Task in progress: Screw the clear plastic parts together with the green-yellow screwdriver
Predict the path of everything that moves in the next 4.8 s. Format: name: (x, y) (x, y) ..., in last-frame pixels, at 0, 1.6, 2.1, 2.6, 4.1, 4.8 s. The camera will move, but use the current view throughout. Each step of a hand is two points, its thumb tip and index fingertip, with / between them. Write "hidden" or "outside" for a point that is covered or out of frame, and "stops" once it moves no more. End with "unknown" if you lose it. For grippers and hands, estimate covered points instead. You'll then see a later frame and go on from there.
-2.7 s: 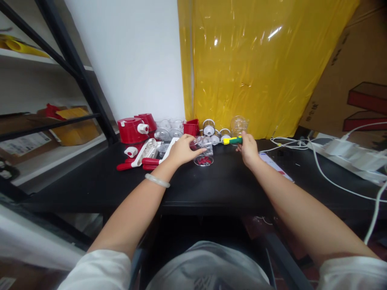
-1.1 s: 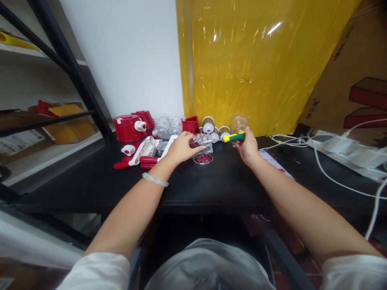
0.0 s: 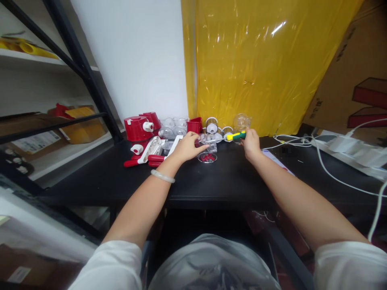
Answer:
left hand: (208, 146)/(201, 142) (208, 143)/(197, 135) (310, 192)/(297, 182) (305, 179)/(291, 172) (226, 129)/(221, 130) (206, 136)/(204, 136)

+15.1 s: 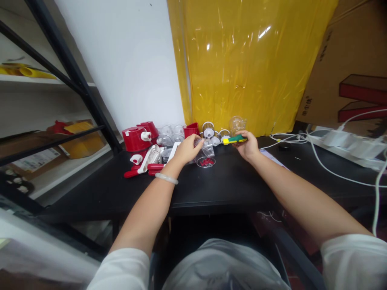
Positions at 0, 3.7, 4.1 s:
left hand: (203, 141)/(201, 141) (190, 111)/(182, 98) (195, 137)/(198, 137)

